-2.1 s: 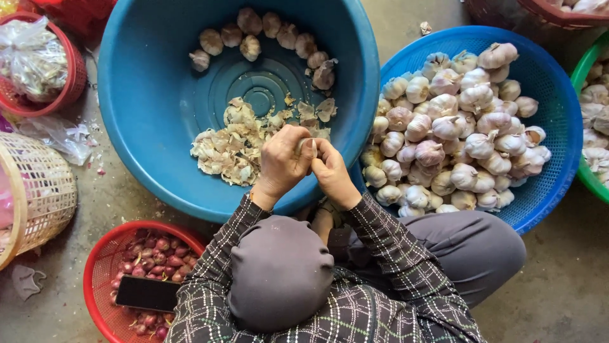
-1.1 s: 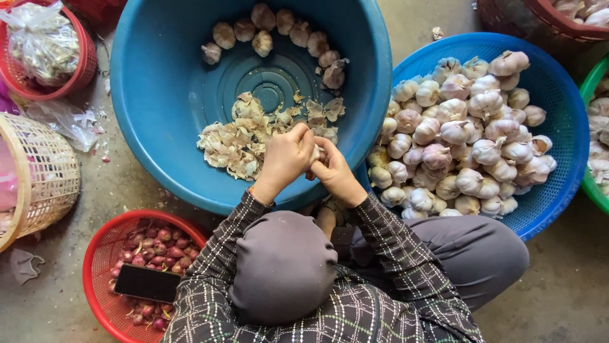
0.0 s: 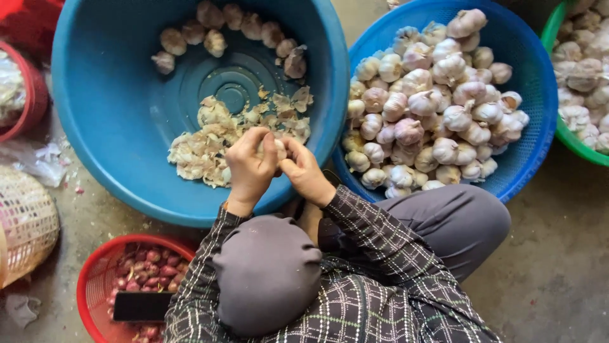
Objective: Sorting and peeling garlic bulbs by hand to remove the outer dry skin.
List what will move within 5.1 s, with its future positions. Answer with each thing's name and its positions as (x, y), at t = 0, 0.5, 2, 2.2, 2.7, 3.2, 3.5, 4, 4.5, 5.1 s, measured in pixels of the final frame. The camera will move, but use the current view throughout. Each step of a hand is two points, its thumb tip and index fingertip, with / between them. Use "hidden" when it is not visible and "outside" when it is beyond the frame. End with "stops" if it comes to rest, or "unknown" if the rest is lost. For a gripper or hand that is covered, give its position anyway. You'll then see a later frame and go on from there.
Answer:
garlic bulb: (277, 151) (406, 97) hidden hidden hidden hidden hidden hidden hidden hidden
garlic bulb: (286, 48) (286, 61) (292, 134) (293, 132) (305, 149) (315, 153) (339, 125) (415, 165) stops
garlic bulb: (295, 65) (295, 65) (295, 65) (295, 65) (295, 65) (295, 65) (295, 65) (298, 101) (294, 126) (303, 136)
left hand: (270, 135)/(273, 136) (301, 80)/(304, 70) (274, 134)/(278, 113) (274, 133)/(280, 111) (300, 161)/(291, 127) (298, 152)/(295, 125) (304, 106)/(305, 83) (301, 109)/(298, 90) (274, 121)/(291, 110) (289, 137)/(291, 152)
right hand: (282, 157)/(269, 146) (419, 114)/(414, 96) (283, 153)/(296, 130) (284, 154)/(302, 134) (309, 138)/(300, 128) (317, 127)/(310, 136) (403, 107)/(401, 83) (319, 133)/(312, 123) (301, 140)/(298, 122) (322, 128)/(299, 143)

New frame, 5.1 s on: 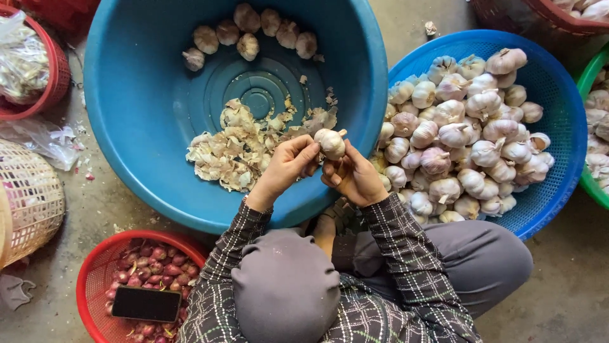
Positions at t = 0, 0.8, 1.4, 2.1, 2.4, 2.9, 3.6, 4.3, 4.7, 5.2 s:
garlic bulb: (330, 144) (330, 146) (328, 155) (332, 157) (313, 157) (484, 127) hidden hidden hidden hidden
garlic bulb: (306, 45) (306, 45) (306, 45) (306, 45) (306, 45) (299, 50) (298, 120) (312, 147) (314, 150) (324, 159)
left hand: (318, 144)/(317, 159) (326, 160)/(319, 167) (311, 142)/(322, 133) (316, 143)/(341, 131) (294, 132)/(327, 138) (302, 80)/(309, 55) (277, 90)/(315, 122) (331, 156)/(320, 152) (321, 164)/(314, 163) (314, 170)/(325, 161)
right hand: (351, 138)/(325, 151) (347, 146)/(338, 134) (330, 154)/(334, 136) (350, 139)/(336, 141) (328, 153)/(323, 134) (489, 140)/(483, 131) (334, 136)/(330, 114) (328, 129)/(306, 131) (327, 129)/(317, 126) (333, 128)/(311, 138)

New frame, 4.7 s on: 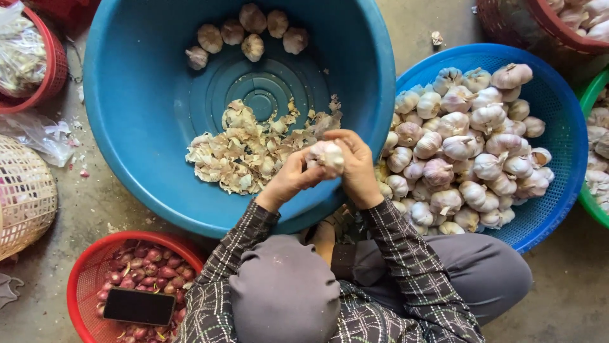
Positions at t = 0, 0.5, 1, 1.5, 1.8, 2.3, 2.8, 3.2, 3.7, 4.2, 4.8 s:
garlic bulb: (326, 158) (335, 167) (325, 176) (335, 153) (355, 162) (496, 145) hidden hidden hidden hidden hidden
garlic bulb: (252, 47) (252, 47) (252, 47) (252, 47) (252, 47) (252, 47) (224, 61) (205, 71) (297, 131) (299, 137) (466, 106)
pile of dry garlic skins: (240, 150) (240, 150) (240, 150) (240, 150) (240, 150) (215, 149) (199, 120) stops
left hand: (331, 172)/(324, 170) (322, 176)/(333, 168) (321, 146)/(327, 166) (334, 175)/(325, 177) (332, 167)/(324, 171) (267, 183)/(266, 175) (261, 50)/(261, 32) (222, 71)/(215, 63) (294, 146)/(291, 102) (296, 154)/(299, 121) (313, 61)/(322, 28)
right hand: (338, 136)/(327, 132) (343, 135)/(320, 144) (330, 151)/(330, 128) (359, 126)/(326, 139) (383, 123)/(353, 146) (531, 125)/(528, 125) (351, 130)/(346, 125) (307, 156)/(301, 152) (315, 142)/(310, 125) (306, 153)/(308, 131) (442, 132)/(435, 111)

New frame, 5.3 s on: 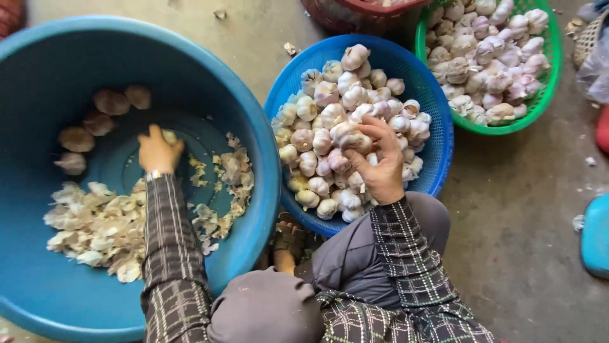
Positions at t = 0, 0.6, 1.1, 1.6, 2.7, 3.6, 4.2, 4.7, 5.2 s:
garlic bulb: (353, 138) (407, 220) (365, 208) (345, 257) (294, 320) (302, 314) (294, 303) (306, 305) (302, 308)
garlic bulb: (169, 139) (232, 224) (218, 224) (223, 237) hidden hidden hidden hidden hidden
left hand: (181, 146)/(159, 133) (215, 209)/(230, 206) (200, 212)/(216, 212) (201, 221)/(224, 221) (289, 243)/(280, 241) (284, 246)/(283, 238) (283, 242)/(274, 240) (282, 249)/(284, 249) (271, 245)/(281, 246)
right hand: (342, 152)/(359, 124) (378, 147)/(366, 156) (364, 150)/(348, 151) (316, 199)/(324, 181) (290, 235)/(287, 210) (300, 205)/(287, 197) (282, 223)/(282, 213) (288, 208)/(281, 202) (287, 205)/(278, 222)

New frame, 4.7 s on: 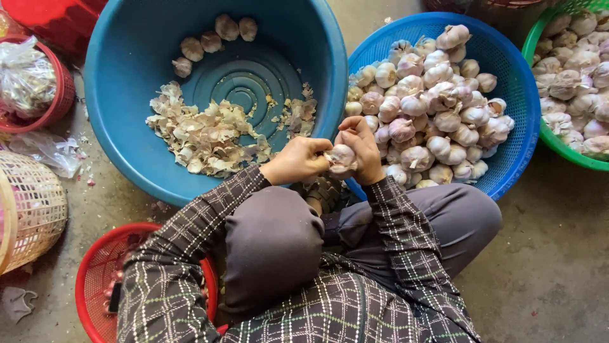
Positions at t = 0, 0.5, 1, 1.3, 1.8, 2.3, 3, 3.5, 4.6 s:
garlic bulb: (342, 159) (338, 149) (334, 143) (333, 143) (334, 146) (397, 121) hidden hidden hidden
garlic bulb: hidden hidden hidden hidden hidden (304, 123) (317, 125) (315, 147) (312, 145)
left hand: (326, 159)/(327, 162) (318, 153)/(326, 157) (325, 142)/(323, 144) (328, 147)/(323, 146) (320, 146)/(322, 146) (300, 120)/(303, 109) (311, 127)/(310, 114) (316, 118)/(329, 106) (320, 161)/(319, 113)
right hand: (345, 132)/(341, 126) (346, 124)/(332, 135) (343, 126)/(330, 135) (343, 128)/(332, 135) (343, 127)/(330, 136) (420, 111)/(400, 113) (319, 139)/(322, 140) (325, 127)/(314, 127) (322, 119)/(312, 124)

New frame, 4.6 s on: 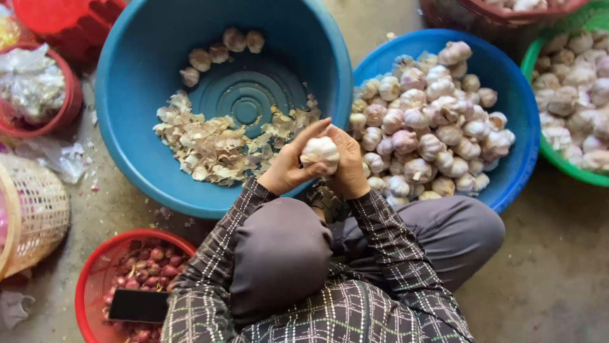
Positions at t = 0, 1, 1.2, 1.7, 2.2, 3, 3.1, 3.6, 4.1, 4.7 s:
garlic bulb: (320, 153) (284, 144) (282, 138) hidden hidden hidden hidden hidden hidden hidden
garlic bulb: (254, 41) (254, 41) (254, 41) (257, 39) (257, 56) (269, 128) (268, 128) (269, 134) (269, 127) (275, 134)
left hand: (327, 169)/(327, 122) (279, 148)/(272, 115) (270, 133)/(278, 112) (277, 56)/(277, 41) (267, 66)/(265, 51) (265, 139)/(262, 109) (269, 140)/(267, 114) (262, 129)/(268, 113) (268, 139)/(272, 115) (275, 146)/(280, 129)
right hand: (330, 128)/(320, 133) (293, 122)/(289, 131) (279, 148)/(287, 139) (271, 156)/(270, 144) (273, 150)/(269, 144) (289, 117)/(279, 126) (284, 117)/(277, 125) (284, 129)/(282, 132) (283, 114)/(274, 123) (278, 133)/(280, 124)

